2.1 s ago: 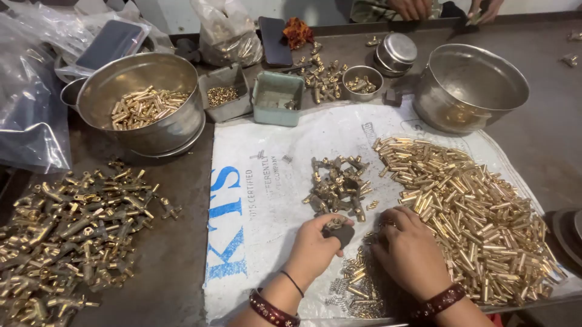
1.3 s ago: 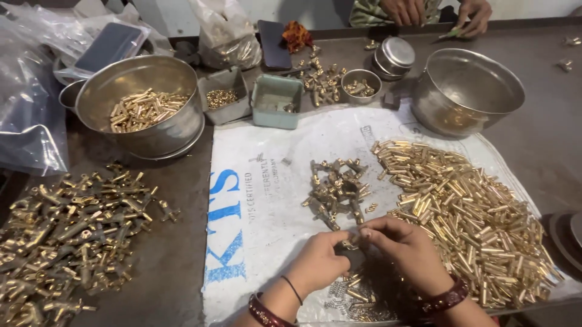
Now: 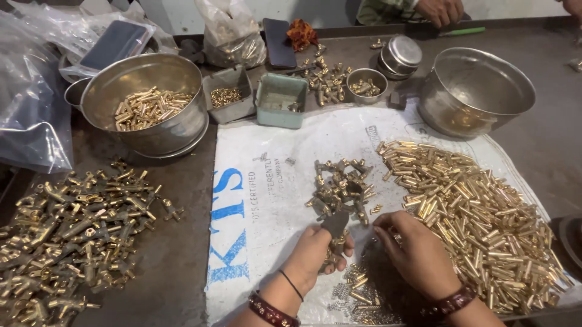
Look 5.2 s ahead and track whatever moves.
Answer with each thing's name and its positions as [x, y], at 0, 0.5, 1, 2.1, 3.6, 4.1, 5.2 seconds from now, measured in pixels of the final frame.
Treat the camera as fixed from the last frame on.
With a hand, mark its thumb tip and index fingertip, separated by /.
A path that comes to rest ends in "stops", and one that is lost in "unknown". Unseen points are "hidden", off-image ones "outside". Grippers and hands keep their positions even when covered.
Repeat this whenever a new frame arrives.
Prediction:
brass valve body: hidden hidden hidden [360, 216] [344, 241] [342, 238] [348, 234]
left hand: [338, 225]/[348, 243] [337, 232]/[348, 233] [336, 232]/[347, 235] [342, 243]/[353, 239] [352, 252]/[360, 236] stops
right hand: [380, 234]/[379, 222] [355, 250]/[353, 243] [353, 252]/[355, 246] [360, 218]/[368, 207] [359, 236]/[356, 226] [359, 238]/[354, 232] [369, 225]/[360, 207]

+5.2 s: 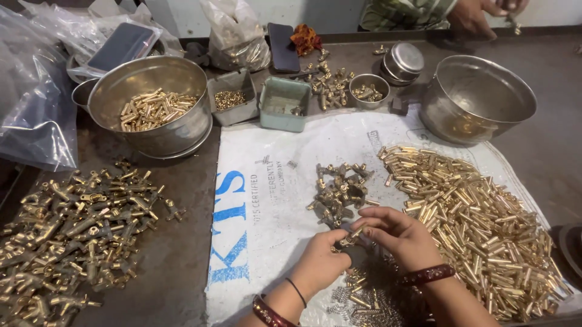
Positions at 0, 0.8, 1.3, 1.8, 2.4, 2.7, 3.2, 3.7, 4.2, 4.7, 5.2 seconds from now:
brass valve body: [348, 239] [348, 249] [338, 269] [331, 257] [331, 253] [332, 256] [332, 257] hidden hidden hidden hidden
brass valve body: hidden hidden hidden hidden hidden hidden hidden hidden [334, 230] [345, 241] [346, 243]
left hand: [352, 256]/[359, 241] [350, 266]/[362, 254] [357, 247]/[363, 261] [340, 234]/[349, 243] [329, 230]/[343, 240] [330, 226]/[342, 241] [333, 235]/[346, 242] [350, 244]/[352, 244] [346, 239]/[344, 219] [352, 255]/[358, 237] [352, 259]/[358, 241]
right hand: [370, 231]/[362, 213] [366, 248]/[363, 229] [364, 258]/[354, 223] [382, 236]/[382, 230] [354, 247]/[353, 235] [348, 247]/[350, 237] [347, 248]/[351, 240] [363, 204]/[361, 185] [350, 232]/[345, 219] [374, 253]/[365, 241] [371, 252]/[372, 239]

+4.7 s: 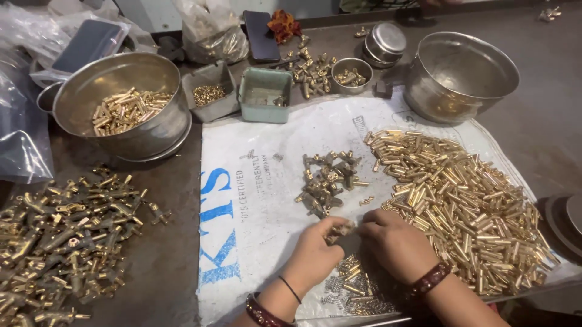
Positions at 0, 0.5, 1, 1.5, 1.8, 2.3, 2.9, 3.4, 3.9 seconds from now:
brass valve body: [338, 233] [339, 234] [339, 235] [339, 234] [340, 235] [343, 247] [341, 233] [341, 237] [345, 239]
left hand: [346, 246]/[351, 227] [346, 250]/[352, 231] [351, 244]/[352, 233] [350, 243]/[351, 232] [347, 250]/[350, 232] [349, 259]/[353, 237] [354, 242]/[356, 230] [354, 246]/[358, 234] [354, 251]/[354, 239]
right hand: [368, 242]/[359, 231] [365, 241]/[365, 228] [365, 249]/[363, 234] [364, 247]/[359, 232] [371, 234]/[364, 226] [359, 247]/[359, 235] [363, 194]/[365, 183] [356, 222]/[345, 210] [365, 227]/[361, 218]

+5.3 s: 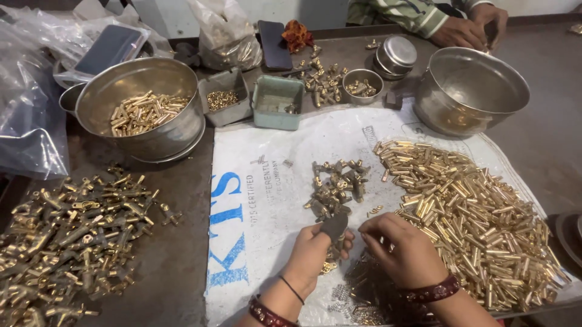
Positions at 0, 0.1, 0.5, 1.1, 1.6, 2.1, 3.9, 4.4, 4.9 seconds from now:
brass valve body: [332, 256] [336, 260] [338, 262] [339, 262] [341, 264] [319, 257] hidden hidden hidden
left hand: [336, 230]/[349, 234] [338, 228]/[351, 239] [340, 232]/[351, 239] [344, 227]/[354, 240] [350, 236]/[360, 247] [324, 230]/[334, 237] unknown
right hand: [369, 241]/[368, 231] [364, 243]/[359, 232] [358, 250]/[357, 241] [357, 249]/[361, 243] [361, 255]/[365, 249] [362, 254]/[361, 247] [367, 244]/[368, 239] [356, 240]/[360, 235] [357, 236]/[362, 230]

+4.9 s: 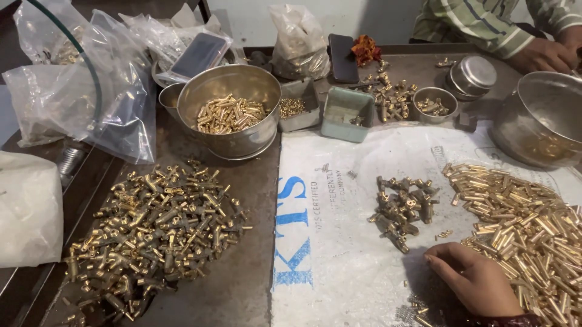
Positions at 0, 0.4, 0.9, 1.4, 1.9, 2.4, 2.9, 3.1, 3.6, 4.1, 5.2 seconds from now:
green-handled screwdriver: hidden [380, 263] outside [581, 70] [573, 60] [565, 50] stops
brass valve body: hidden hidden hidden hidden hidden hidden [393, 243] [390, 246] [399, 253] [402, 250] [413, 262]
left hand: [51, 242]/[51, 197] [343, 270]/[366, 247] [348, 265]/[353, 248] [352, 262]/[356, 251] [370, 264]/[380, 248] [397, 253]/[404, 243] [395, 260]/[400, 242] [403, 255]/[394, 239] [402, 270]/[410, 255] [400, 269]/[411, 252] [409, 279]/[434, 265]
right hand: [430, 261]/[433, 255] [396, 279]/[389, 241] outside [574, 93]/[562, 91] [482, 235]/[476, 227] [426, 205]/[438, 191] [424, 268]/[423, 258] [420, 282]/[421, 270] [424, 284]/[427, 272] [429, 270]/[425, 254] [472, 240]/[478, 231]

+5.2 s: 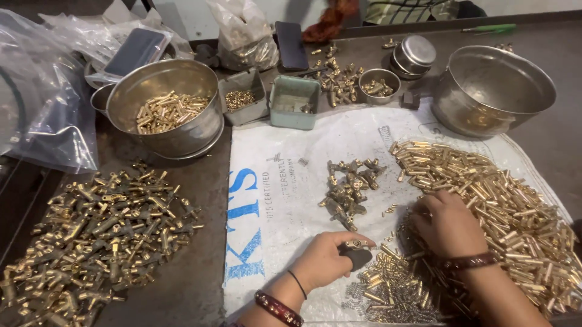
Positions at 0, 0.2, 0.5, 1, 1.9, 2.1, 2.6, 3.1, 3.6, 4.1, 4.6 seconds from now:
brass valve body: [355, 244] [353, 240] [355, 242] [353, 255] [334, 244] [335, 245] [351, 211] hidden hidden hidden hidden
brass valve body: hidden hidden hidden hidden hidden hidden hidden [324, 231] [341, 230] [349, 242] [349, 234]
left hand: [351, 261]/[374, 245] [351, 258]/[367, 240] [351, 260]/[366, 243] [356, 243]/[363, 251] [326, 226]/[337, 235] [328, 229]/[337, 234] [326, 229]/[335, 237] [334, 241]/[344, 222] [343, 247]/[353, 237] [353, 258]/[367, 239] [349, 253]/[364, 230]
right hand: [412, 217]/[418, 208] [380, 232]/[372, 219] [373, 234]/[366, 227] [392, 220]/[387, 208] [342, 244]/[342, 232] [344, 244]/[345, 232] [356, 218]/[356, 202] [363, 226]/[361, 215] [366, 260]/[368, 247] [365, 241]/[361, 232] [403, 228]/[402, 218]

